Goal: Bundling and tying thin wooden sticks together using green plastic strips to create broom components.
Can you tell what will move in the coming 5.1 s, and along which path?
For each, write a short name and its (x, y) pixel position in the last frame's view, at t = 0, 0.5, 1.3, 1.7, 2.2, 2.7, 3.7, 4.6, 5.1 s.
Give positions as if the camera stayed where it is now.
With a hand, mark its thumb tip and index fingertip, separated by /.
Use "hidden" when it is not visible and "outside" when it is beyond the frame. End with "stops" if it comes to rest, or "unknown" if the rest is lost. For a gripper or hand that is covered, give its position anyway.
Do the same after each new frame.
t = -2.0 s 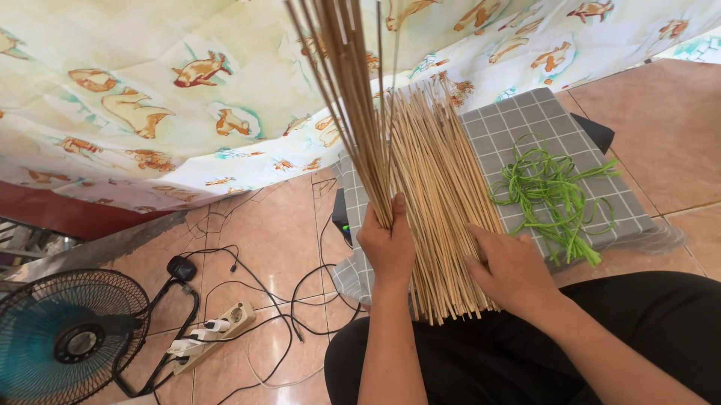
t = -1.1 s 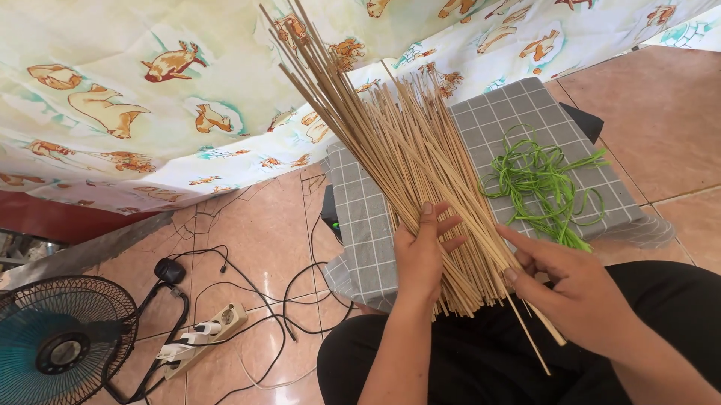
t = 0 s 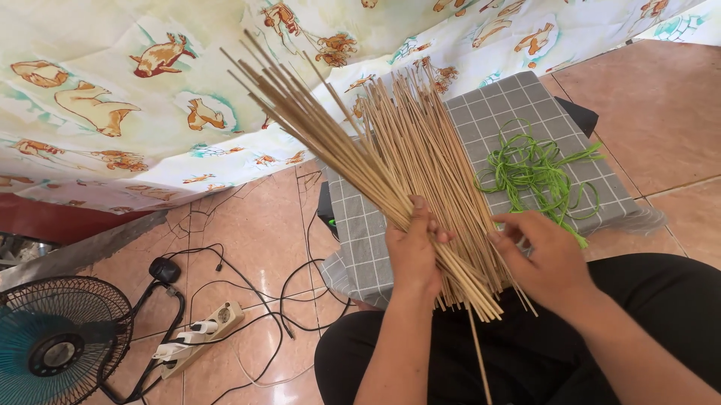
bundle of thin wooden sticks: (366, 180) (361, 181) (365, 186) (371, 192) (377, 198) (344, 165) (354, 166) (263, 233) (288, 222)
left hand: (419, 201)/(420, 200) (409, 199)/(413, 198) (404, 202)/(410, 201) (405, 202)/(415, 203) (413, 209)/(419, 206) (406, 205)/(414, 224) (436, 219)/(449, 203) (357, 227)/(365, 215) (388, 223)/(396, 214)
right hand: (495, 241)/(493, 221) (506, 265)/(497, 223) (480, 277)/(471, 269) (467, 275)/(463, 266) (466, 275)/(456, 256) (503, 266)/(504, 239) (481, 275)/(472, 262) (547, 240)/(477, 230) (473, 270)/(465, 251)

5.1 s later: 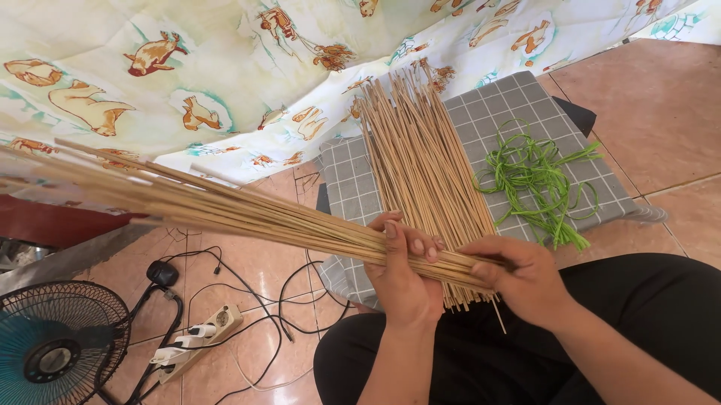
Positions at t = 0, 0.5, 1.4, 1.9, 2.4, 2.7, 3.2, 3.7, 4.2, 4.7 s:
bundle of thin wooden sticks: (287, 225) (292, 243) (298, 156) (306, 154) (312, 153) (318, 154) (320, 147) (324, 152) (327, 166) (301, 203)
left hand: (388, 225)/(395, 216) (442, 233)/(443, 226) (396, 208)/(399, 212) (403, 206)/(405, 210) (406, 207)/(408, 209) (405, 202)/(416, 213) (407, 202)/(417, 212) (410, 206)/(413, 209) (400, 205)/(427, 206) (381, 211)/(381, 207)
right hand: (473, 271)/(465, 252) (492, 229)/(460, 231) (488, 290)/(503, 226) (523, 291)/(501, 234) (506, 259)/(517, 216) (508, 259)/(505, 224) (522, 235)/(505, 216) (540, 234)/(510, 221) (496, 276)/(474, 249) (500, 249)/(468, 240)

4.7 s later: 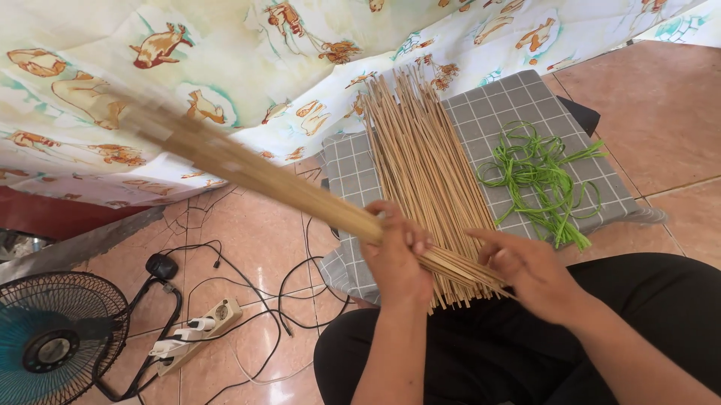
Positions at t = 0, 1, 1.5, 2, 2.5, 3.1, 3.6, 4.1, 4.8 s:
bundle of thin wooden sticks: (304, 197) (284, 162) (314, 114) (317, 115) (437, 111) (253, 154) (196, 224) (196, 233) (190, 219)
green plastic strip: hidden hidden hidden (533, 165) (501, 184) (566, 161) (556, 202) (565, 185) (555, 177)
left hand: (385, 206)/(385, 203) (421, 201)/(421, 196) (379, 189)/(383, 188) (421, 188)/(421, 183) (488, 197)/(485, 192) (365, 189)/(369, 189) (293, 202)/(304, 205) (294, 205)/(301, 202) (292, 198)/(303, 199)
right hand: (504, 247)/(470, 238) (549, 205)/(480, 211) (556, 193)/(557, 179) (530, 159)/(518, 135) (509, 174)/(497, 162) outside outside/(719, 185) outside unknown

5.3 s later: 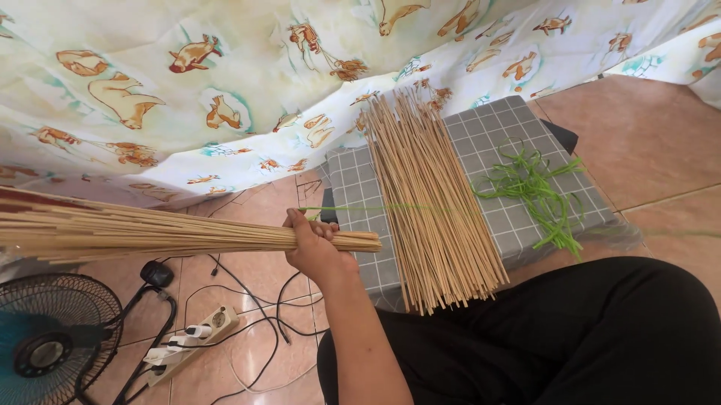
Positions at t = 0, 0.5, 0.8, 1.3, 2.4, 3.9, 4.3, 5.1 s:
bundle of thin wooden sticks: (191, 235) (300, 142) (315, 151) (266, 179) (369, 193) (403, 290) (394, 298) (334, 248)
green plastic strip: (496, 216) (479, 265) (450, 236) (541, 251) (475, 291) (519, 236) (509, 232) (462, 225)
left hand: (291, 212)/(300, 211) (390, 202)/(394, 203) (408, 211)/(410, 211) (363, 207)/(371, 220) (462, 236)/(352, 191) (489, 289)/(461, 282) (526, 330)/(496, 271) (428, 223)/(430, 217)

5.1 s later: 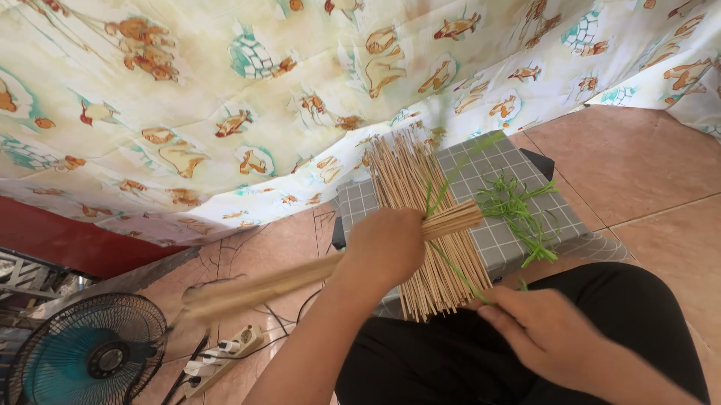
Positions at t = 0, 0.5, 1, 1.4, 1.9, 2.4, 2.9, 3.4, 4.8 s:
bundle of thin wooden sticks: (338, 264) (364, 293) (361, 297) (337, 292) (332, 291) (334, 296) (333, 304) (316, 309) (461, 309)
green plastic strip: (442, 242) (523, 262) (518, 301) (505, 297) (499, 292) (501, 304) (491, 301) (478, 298) (465, 241)
left hand: (413, 241)/(416, 237) (443, 279)/(433, 283) (457, 283)/(449, 288) (443, 279)/(434, 288) (436, 277)/(430, 286) (443, 284)/(437, 293) (445, 288)/(439, 295) (436, 287)/(431, 295) (451, 227)/(459, 224)
right hand: (488, 315)/(475, 305) (480, 274)/(475, 278) (486, 259)/(477, 260) (524, 270)/(503, 260) (533, 299)/(518, 291) (527, 297)/(499, 284) (527, 303)/(517, 293) (522, 304)/(508, 294) (477, 234)/(473, 253)

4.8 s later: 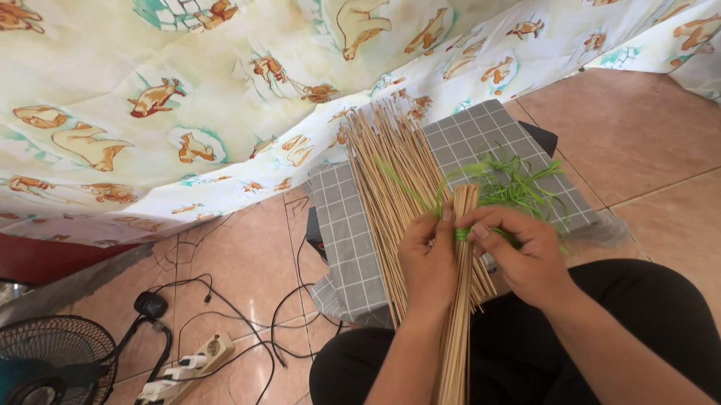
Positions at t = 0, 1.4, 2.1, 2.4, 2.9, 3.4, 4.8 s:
bundle of thin wooden sticks: (458, 315) (447, 311) (451, 312) (451, 312) (442, 312) (443, 309) (431, 313)
green plastic strip: (462, 233) (461, 241) (471, 227) (468, 230) (449, 229) (452, 232) (429, 237)
left hand: (445, 217)/(453, 210) (438, 218)/(447, 237) (454, 230)/(459, 222) (446, 225)/(452, 218) (440, 234)/(442, 230) (436, 232)/(447, 237) (402, 232)/(404, 209)
right hand: (477, 225)/(471, 248) (457, 243)/(451, 240) (462, 214)/(455, 202) (459, 209)/(453, 205) (453, 229)/(457, 228) (454, 241)/(451, 227) (462, 267)/(435, 256)

